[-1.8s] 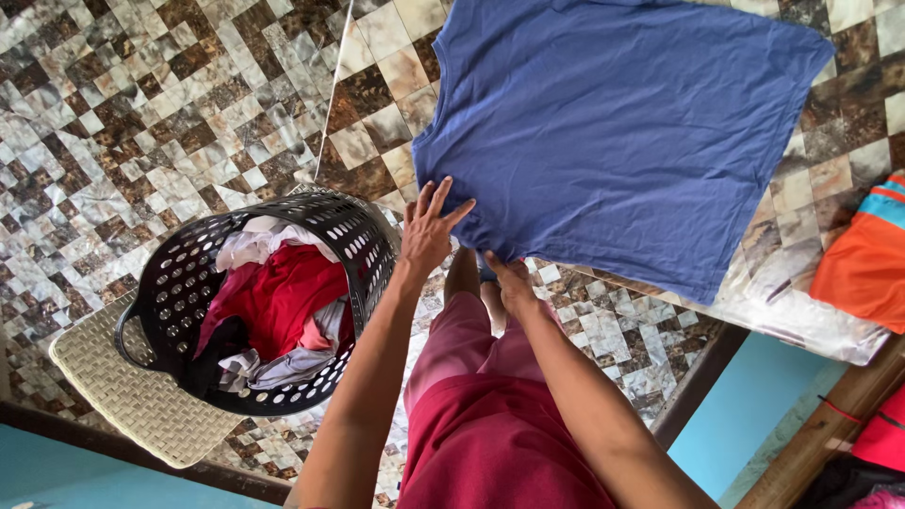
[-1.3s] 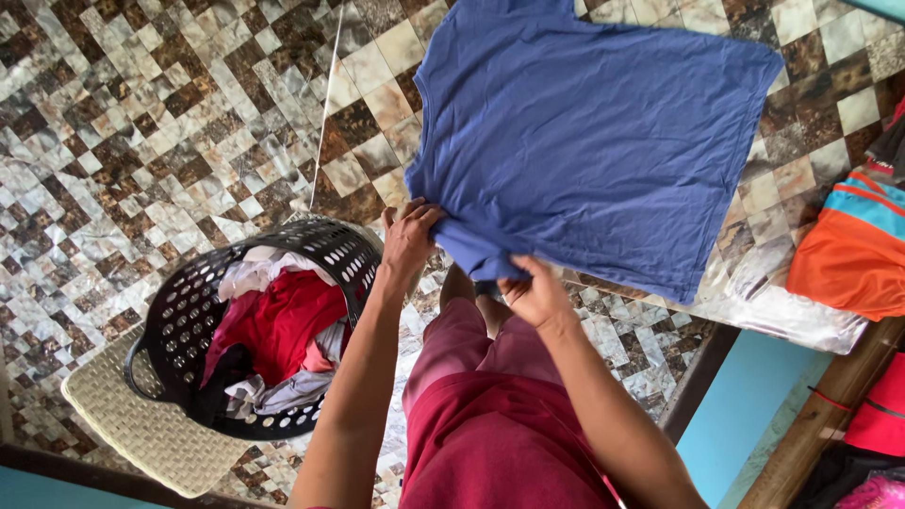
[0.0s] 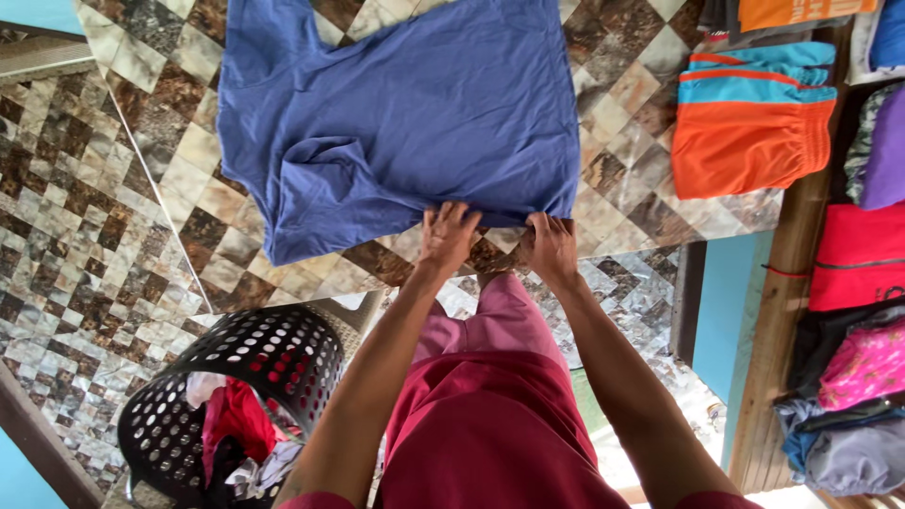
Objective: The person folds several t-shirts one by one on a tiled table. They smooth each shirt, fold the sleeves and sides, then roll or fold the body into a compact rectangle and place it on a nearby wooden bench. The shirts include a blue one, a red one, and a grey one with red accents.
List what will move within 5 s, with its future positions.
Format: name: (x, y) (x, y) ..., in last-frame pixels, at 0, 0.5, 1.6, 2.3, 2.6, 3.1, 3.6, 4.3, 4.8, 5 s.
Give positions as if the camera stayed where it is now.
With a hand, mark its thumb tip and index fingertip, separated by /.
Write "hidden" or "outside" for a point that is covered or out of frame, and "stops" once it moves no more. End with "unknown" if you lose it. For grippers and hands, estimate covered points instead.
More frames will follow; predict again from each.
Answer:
blue t-shirt with cartoon print: (410, 127) (413, 133) (407, 123) (395, 118) (390, 113) (385, 117) (384, 113) (387, 121) (375, 134) (362, 128)
left hand: (472, 234)/(477, 216) (472, 172)/(460, 171) (303, 165)/(310, 159) (301, 164)/(314, 156) (317, 181)/(341, 161) (304, 174)/(292, 160) (288, 178)/(278, 149) (277, 181)/(269, 160) (271, 147)/(243, 130) (261, 146)/(242, 133)
right hand: (529, 232)/(532, 219) (574, 167)/(573, 162) (346, 166)/(340, 147) (351, 152)/(352, 150) (350, 173)/(348, 162) (360, 161)/(370, 154) (357, 166)/(347, 156) (336, 132)/(330, 116) (293, 62)/(307, 17) (266, 52)/(273, 31)

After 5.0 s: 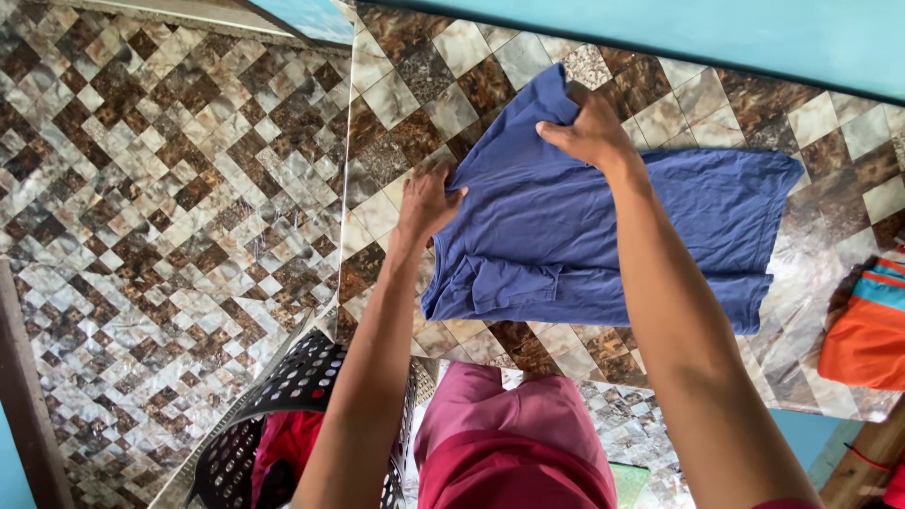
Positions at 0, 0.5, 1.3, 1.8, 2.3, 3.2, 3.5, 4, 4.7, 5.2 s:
blue t-shirt with cartoon print: (591, 226) (595, 263) (616, 261) (615, 264) (580, 249) (588, 268) (587, 266) (578, 262) (591, 259) (589, 260)
left hand: (464, 192)/(450, 172) (436, 240)/(445, 233) (610, 258)/(618, 245) (602, 244)/(616, 233) (580, 279)/(600, 272) (491, 335)/(494, 320) (483, 351)/(492, 333) (467, 344)/(485, 324) (483, 259)/(464, 223) (453, 251)/(444, 228)
right hand: (540, 128)/(548, 107) (523, 308)/(524, 299) (700, 214)/(696, 196) (732, 212)/(734, 215) (710, 294)/(712, 272) (527, 312)/(526, 294) (528, 333)/(539, 301) (535, 323)/(527, 305) (519, 252)/(537, 238) (535, 230)/(549, 216)

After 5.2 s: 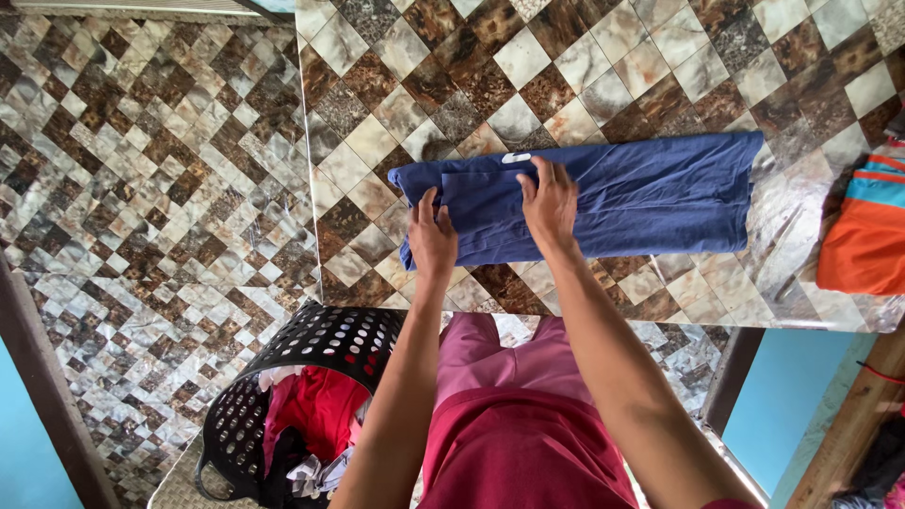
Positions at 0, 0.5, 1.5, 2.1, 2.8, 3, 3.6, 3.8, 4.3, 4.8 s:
blue t-shirt with cartoon print: (583, 198) (565, 199) (550, 206) (564, 216) (523, 215) (521, 215) (521, 221) (495, 223) (441, 215) (441, 220)
left hand: (445, 209)/(433, 187) (491, 224)/(481, 192) (626, 222)/(627, 190) (617, 232)/(605, 209) (551, 226)/(527, 219) (575, 228)/(559, 198) (596, 251)/(568, 217) (536, 264)/(521, 232) (401, 225)/(392, 215) (420, 194)/(411, 165)
right hand: (524, 175)/(537, 159) (561, 208)/(579, 173) (682, 191)/(705, 192) (652, 216)/(666, 202) (637, 185)/(661, 174) (595, 193)/(617, 160) (603, 212)/(619, 215) (545, 231)/(565, 226) (462, 226)/(472, 208) (454, 206)/(456, 171)

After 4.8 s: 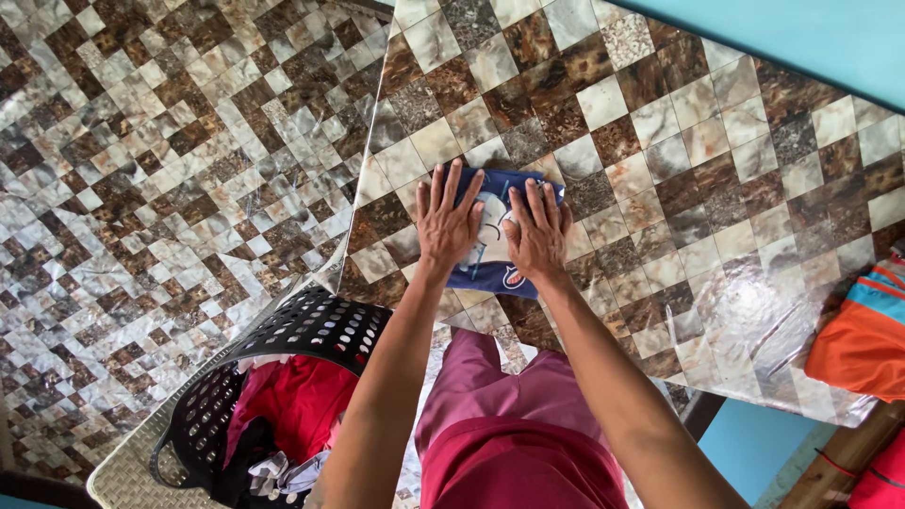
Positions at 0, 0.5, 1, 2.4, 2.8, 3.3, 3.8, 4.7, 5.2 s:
blue t-shirt with cartoon print: (492, 230) (511, 244) (666, 366) outside outside outside outside outside outside
left hand: (480, 200)/(479, 170) (451, 231)/(434, 213) (549, 294)/(541, 280) outside outside outside outside (635, 495)/(632, 484) (461, 501)/(461, 492)
right hand: (507, 220)/(518, 187) (527, 237)/(537, 232) (643, 349)/(676, 315) outside outside outside outside (635, 484)/(631, 471) (455, 507)/(449, 496)

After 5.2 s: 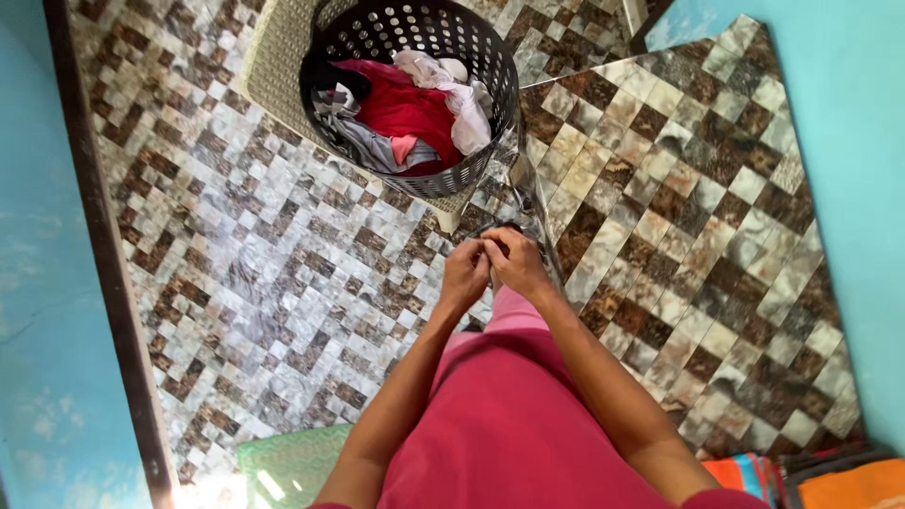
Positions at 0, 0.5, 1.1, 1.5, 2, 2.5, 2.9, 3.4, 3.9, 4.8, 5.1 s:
red t-shirt with white logo: (407, 113) (407, 113) (336, 59) (399, 14) (713, 25) outside outside outside outside outside outside
left hand: (486, 249)/(489, 245) (398, 125)/(398, 119) (355, 114)/(344, 104) (453, 66)/(448, 52) (622, 89)/(609, 105) outside outside (904, 224)/outside outside outside (885, 225)/(874, 231)
right hand: (488, 238)/(486, 231) (407, 114)/(405, 108) (394, 116)/(391, 109) (412, 82)/(411, 44) (793, 32)/(766, 6) outside (859, 234)/outside outside outside/(867, 273) outside outside

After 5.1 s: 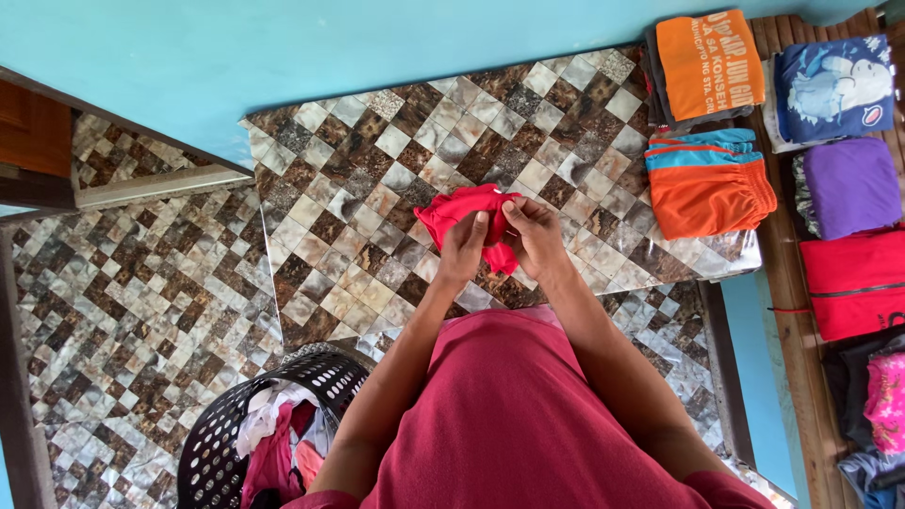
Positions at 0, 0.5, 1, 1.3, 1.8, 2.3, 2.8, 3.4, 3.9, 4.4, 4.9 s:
red t-shirt with white logo: (474, 219) (468, 237) (442, 237) (437, 204) (424, 256) (478, 264) (469, 268) (491, 179) (512, 186) (467, 206) (453, 207)
left hand: (488, 218)/(495, 218) (459, 202)/(479, 190) (414, 189)/(430, 168) (435, 211)/(444, 192) (405, 236)/(410, 217) (380, 254)/(363, 241) (462, 265)/(464, 268) (394, 194)/(382, 170) (293, 188)/(277, 195) (441, 219)/(434, 218) (426, 211)/(433, 219)
right hand: (511, 201)/(502, 207) (466, 285)/(458, 287) (516, 312)/(520, 323) (418, 292)/(400, 274) (494, 187)/(475, 169) (587, 146)/(568, 133) (540, 236)/(528, 245) (666, 132)/(657, 136) (771, 100)/(754, 89) (557, 147)/(569, 136) (503, 205)/(502, 184)

